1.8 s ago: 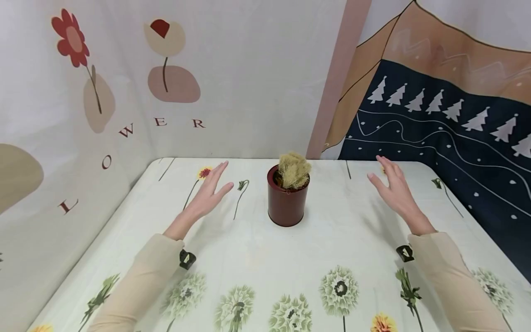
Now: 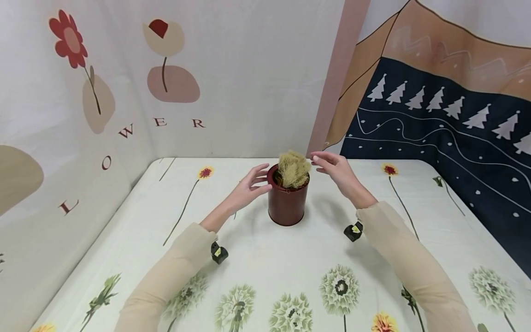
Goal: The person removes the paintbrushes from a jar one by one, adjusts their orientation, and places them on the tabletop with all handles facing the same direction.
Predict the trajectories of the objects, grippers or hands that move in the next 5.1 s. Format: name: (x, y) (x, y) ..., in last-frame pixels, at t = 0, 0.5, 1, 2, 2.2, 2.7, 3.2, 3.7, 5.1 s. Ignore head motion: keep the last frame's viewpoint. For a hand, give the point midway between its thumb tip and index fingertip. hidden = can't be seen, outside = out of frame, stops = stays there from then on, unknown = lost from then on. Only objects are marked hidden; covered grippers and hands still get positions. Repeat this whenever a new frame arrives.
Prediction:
medium paintbrush with orange handle: hidden hidden (298, 166) (303, 151) (307, 148) (314, 142) (328, 135) (337, 137) (335, 180)
right hand: (305, 155) (294, 155) (294, 156) (311, 135) (316, 130) (328, 118) (348, 107) (359, 107) (338, 147)

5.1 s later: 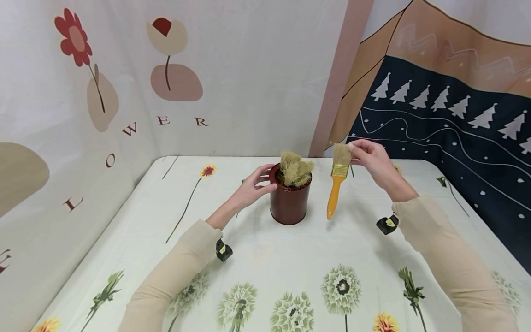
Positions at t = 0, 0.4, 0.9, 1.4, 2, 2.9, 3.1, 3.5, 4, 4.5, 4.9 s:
medium paintbrush with orange handle: (338, 180) (334, 188) (329, 200) (327, 205) (326, 208) (324, 212) stops
right hand: (341, 147) (333, 155) (326, 167) (323, 175) (321, 181) (320, 186) (320, 185) (320, 182) (317, 170) (309, 164) (303, 165)

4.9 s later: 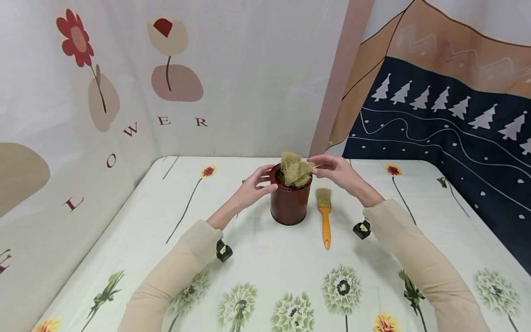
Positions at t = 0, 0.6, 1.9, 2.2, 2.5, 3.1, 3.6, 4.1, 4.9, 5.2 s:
narrow paintbrush with orange handle: hidden (304, 173) (308, 171) (312, 167) (312, 166) (318, 160) (326, 154) (335, 149) (353, 162) (353, 171)
right hand: (304, 165) (304, 169) (312, 160) (317, 154) (319, 151) (327, 142) (340, 132) (356, 124) (361, 133) (357, 140)

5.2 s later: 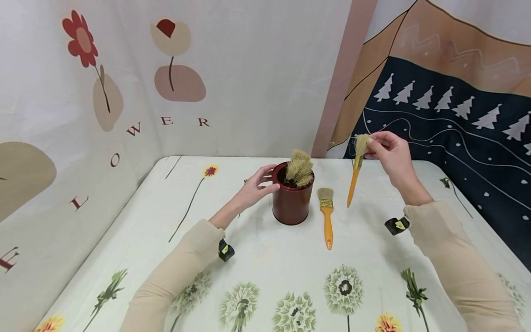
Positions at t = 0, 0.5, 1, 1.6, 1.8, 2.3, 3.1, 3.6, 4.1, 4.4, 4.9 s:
narrow paintbrush with orange handle: (356, 171) (357, 185) (356, 196) (354, 206) (352, 208) (349, 213) stops
right hand: (360, 140) (357, 153) (355, 165) (349, 177) (348, 180) (346, 186) (345, 191) (345, 190) (338, 182) (332, 178) (327, 169)

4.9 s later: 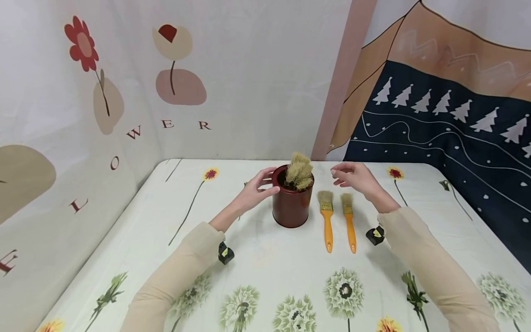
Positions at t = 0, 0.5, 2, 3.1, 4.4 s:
wide paintbrush with orange handle: hidden hidden (298, 168) (302, 160) (328, 145)
right hand: (327, 171) (318, 164) (300, 158) (308, 148) (351, 123)

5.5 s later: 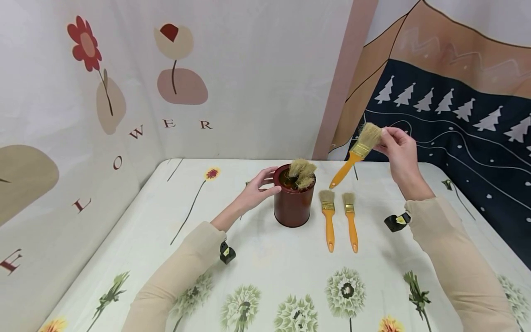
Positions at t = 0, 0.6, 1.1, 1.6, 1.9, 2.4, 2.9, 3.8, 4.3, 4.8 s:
wide paintbrush with orange handle: (355, 157) (364, 175) (367, 186) (370, 197) (373, 204) (375, 212) (376, 217) stops
right hand: (373, 130) (371, 143) (368, 153) (366, 165) (366, 170) (367, 181) (369, 188) (370, 192) (362, 180) (339, 178)

